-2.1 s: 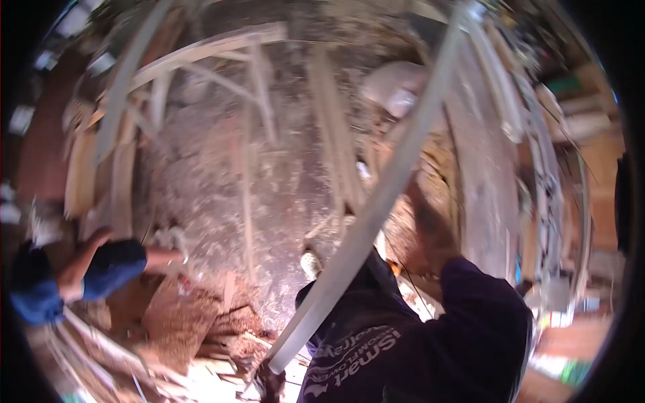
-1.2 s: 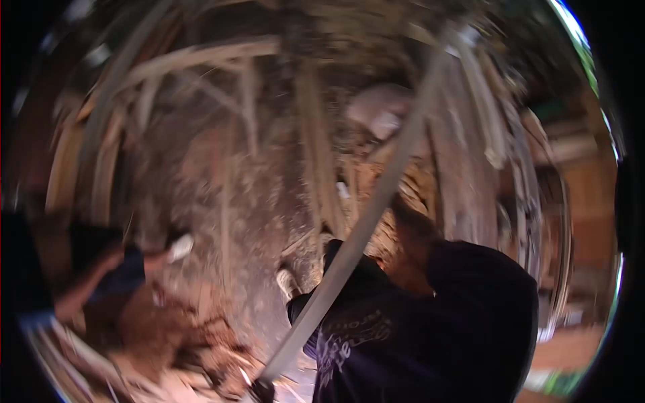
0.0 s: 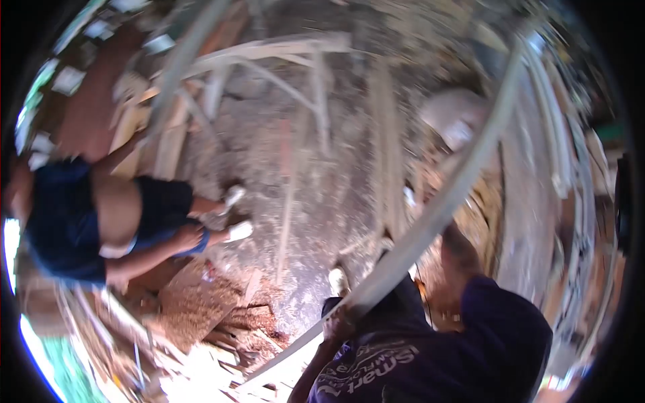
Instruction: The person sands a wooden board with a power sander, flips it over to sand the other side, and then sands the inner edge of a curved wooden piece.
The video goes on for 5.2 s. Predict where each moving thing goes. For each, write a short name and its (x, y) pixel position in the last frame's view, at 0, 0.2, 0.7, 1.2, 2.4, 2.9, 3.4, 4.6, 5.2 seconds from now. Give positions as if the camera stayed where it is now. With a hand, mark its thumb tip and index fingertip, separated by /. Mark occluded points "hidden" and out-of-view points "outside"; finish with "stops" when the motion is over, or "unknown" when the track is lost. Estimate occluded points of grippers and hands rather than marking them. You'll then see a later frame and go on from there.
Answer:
long pale wooden board: (423, 232) (422, 231) (425, 270) (401, 318) (389, 340) (417, 329) (452, 303) (490, 191) (500, 196)
left hand: (352, 315)/(342, 303) (351, 316)/(343, 305) (344, 317)/(341, 308) (357, 328)/(359, 316) (371, 299)/(380, 293) (422, 255)/(435, 255) (474, 202)/(481, 205) (483, 91)/(484, 97) (496, 102)/(506, 104)
right hand: (434, 198)/(424, 198) (440, 194)/(430, 196) (467, 229)/(465, 237) (498, 272)/(492, 279) (454, 342)/(448, 337) (423, 377)/(428, 367) (417, 361)/(434, 346) (478, 244)/(471, 235) (485, 242)/(471, 232)

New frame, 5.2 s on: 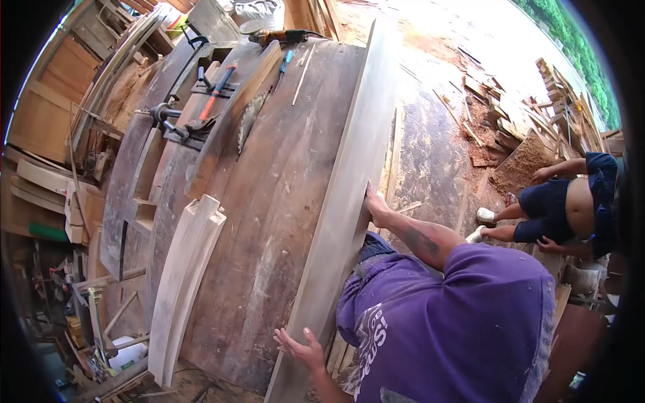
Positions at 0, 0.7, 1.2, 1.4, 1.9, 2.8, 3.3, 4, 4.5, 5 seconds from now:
long pale wooden board: (339, 224) (335, 208) (342, 189) (345, 175) (370, 119) (360, 76) (358, 97) (367, 75) (396, 45) (417, 53)
orange and black power sander: (277, 37) (277, 37) (277, 37) (277, 37) (277, 37) (277, 37) (277, 37) (298, 24) (394, 2) (438, 7)
left hand: (308, 330)/(285, 327) (294, 323)/(279, 324) (286, 322)/(274, 324) (287, 313)/(275, 316) (336, 133)/(320, 131) (336, 91)/(334, 98) (330, 107)/(327, 116) (356, 77)/(363, 91) (378, 51)/(377, 63) (445, 33)/(432, 40)
right hand: (368, 182)/(364, 195) (354, 174)/(353, 188) (363, 163)/(346, 173) (357, 168)/(349, 182) (444, 126)/(443, 139) (417, 30)/(417, 37) (289, 27)/(282, 23) (291, 31)/(290, 37) (388, 8)/(390, 5) (429, 10)/(423, 12)

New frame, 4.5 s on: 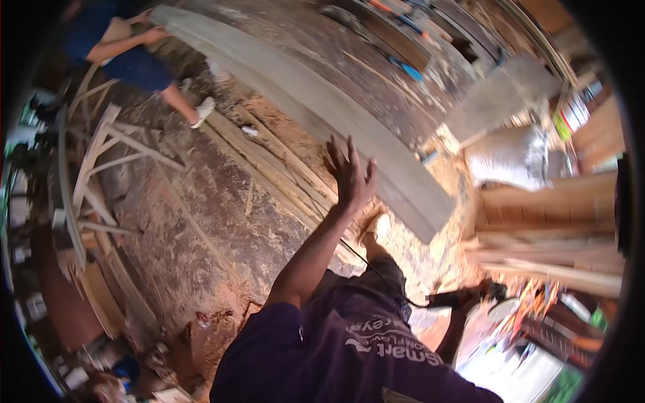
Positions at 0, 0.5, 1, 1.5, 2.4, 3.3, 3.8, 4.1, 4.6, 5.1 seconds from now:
long pale wooden board: (317, 106) (298, 148) (270, 84) (234, 48) (266, 81) stops
orange and black power sander: (474, 295) (407, 327) (400, 256) (422, 208) (141, 162) (195, 81) (196, 56) (180, 39) (164, 21) (173, 35)
left hand: (375, 165)/(348, 140) (359, 315)/(356, 274) (306, 128)/(311, 138) (305, 132)/(315, 155) (159, 180)/(173, 206) (199, 133)/(207, 128) (187, 92)/(198, 90) (176, 62)/(184, 63) (163, 35)/(171, 37) (152, 56)/(163, 58)
right hand: (470, 287)/(473, 292) (416, 312)/(419, 297) (407, 259)/(408, 249) (426, 208)/(429, 200) (183, 176)/(192, 145) (195, 93)/(204, 93) (189, 64)/(201, 68) (175, 47)/(187, 47) (160, 27)/(168, 26) (169, 48)/(172, 48)

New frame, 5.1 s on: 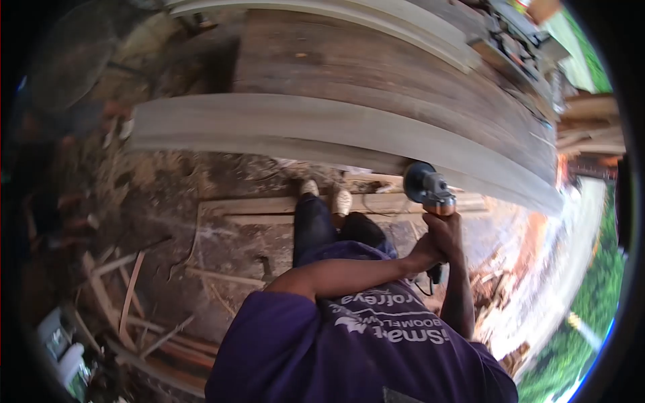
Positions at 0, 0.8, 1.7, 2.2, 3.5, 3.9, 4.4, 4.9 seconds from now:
orange and black power sander: (438, 207) (174, 161) (155, 164) (247, 180) (167, 166) (234, 181) (158, 173) (193, 185)
left hand: (451, 258)/(446, 242) (199, 177)/(212, 166) (169, 185)/(180, 175) (274, 231)/(281, 220) (191, 202)/(200, 195) (226, 242)/(238, 227) (177, 222)/(183, 204) (213, 229)/(221, 217)
right hand: (423, 221)/(424, 218) (163, 176)/(176, 165) (145, 178)/(159, 163) (219, 189)/(238, 176) (147, 178)/(160, 166) (215, 196)/(223, 189) (143, 184)/(159, 169) (166, 186)/(183, 175)

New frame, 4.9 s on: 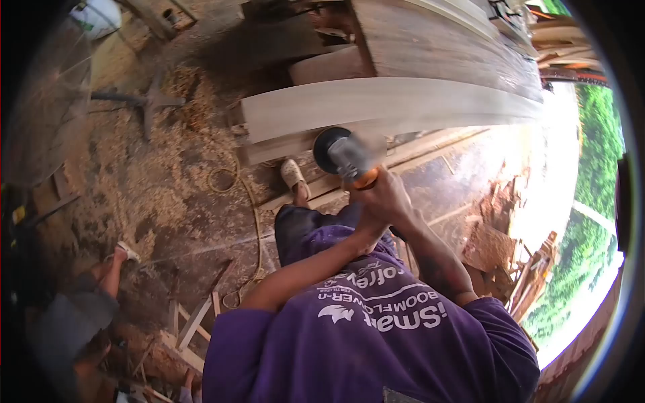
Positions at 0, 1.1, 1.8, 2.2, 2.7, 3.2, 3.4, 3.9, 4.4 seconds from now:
orange and black power sander: (364, 177) (353, 177) (382, 179) (292, 182) (435, 160) (498, 152) (510, 149) (447, 153) (458, 149)
left hand: (398, 211)/(390, 198) (380, 208)/(378, 201) (401, 211)/(399, 200) (341, 204)/(350, 193) (409, 194)/(407, 178) (357, 65)/(345, 64) (354, 64)/(340, 70) stops
right hand: (358, 187)/(367, 169) (359, 191)/(369, 175) (380, 183)/(391, 171) (303, 200)/(311, 178) (429, 169)/(432, 161) (492, 155)/(490, 158) (503, 149)/(501, 154) (446, 165)/(447, 157) (454, 161)/(455, 152)

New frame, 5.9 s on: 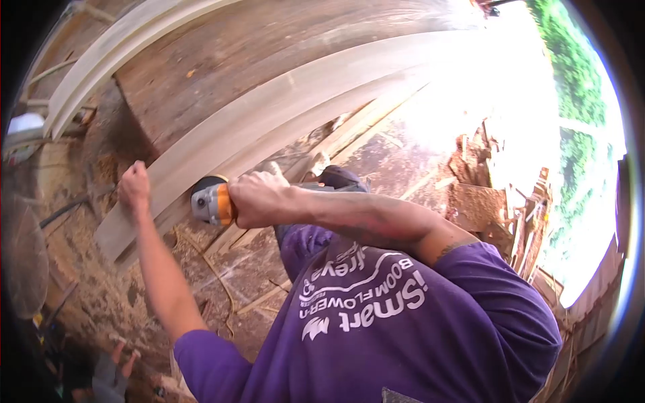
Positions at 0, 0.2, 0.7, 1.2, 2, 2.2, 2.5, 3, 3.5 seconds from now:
orange and black power sander: (228, 204) (289, 170) (442, 99) (477, 86) (361, 141) (343, 146) (417, 107) (468, 83) (481, 80)
left hand: (137, 161)/(137, 168) (137, 160)/(137, 170) (178, 126)/(151, 123) (239, 79)/(217, 73) (234, 85)/(217, 75) (233, 83)/(215, 73) (232, 84)/(215, 73) (197, 108)/(171, 115) (245, 81)/(218, 85)
right hand: (248, 214)/(248, 200) (300, 189)/(299, 170) (439, 108)/(439, 101) (470, 92)/(470, 95) (367, 155)/(367, 138) (355, 158)/(357, 141) (414, 120)/(412, 110) (467, 92)/(464, 86) (478, 87)/(476, 85)

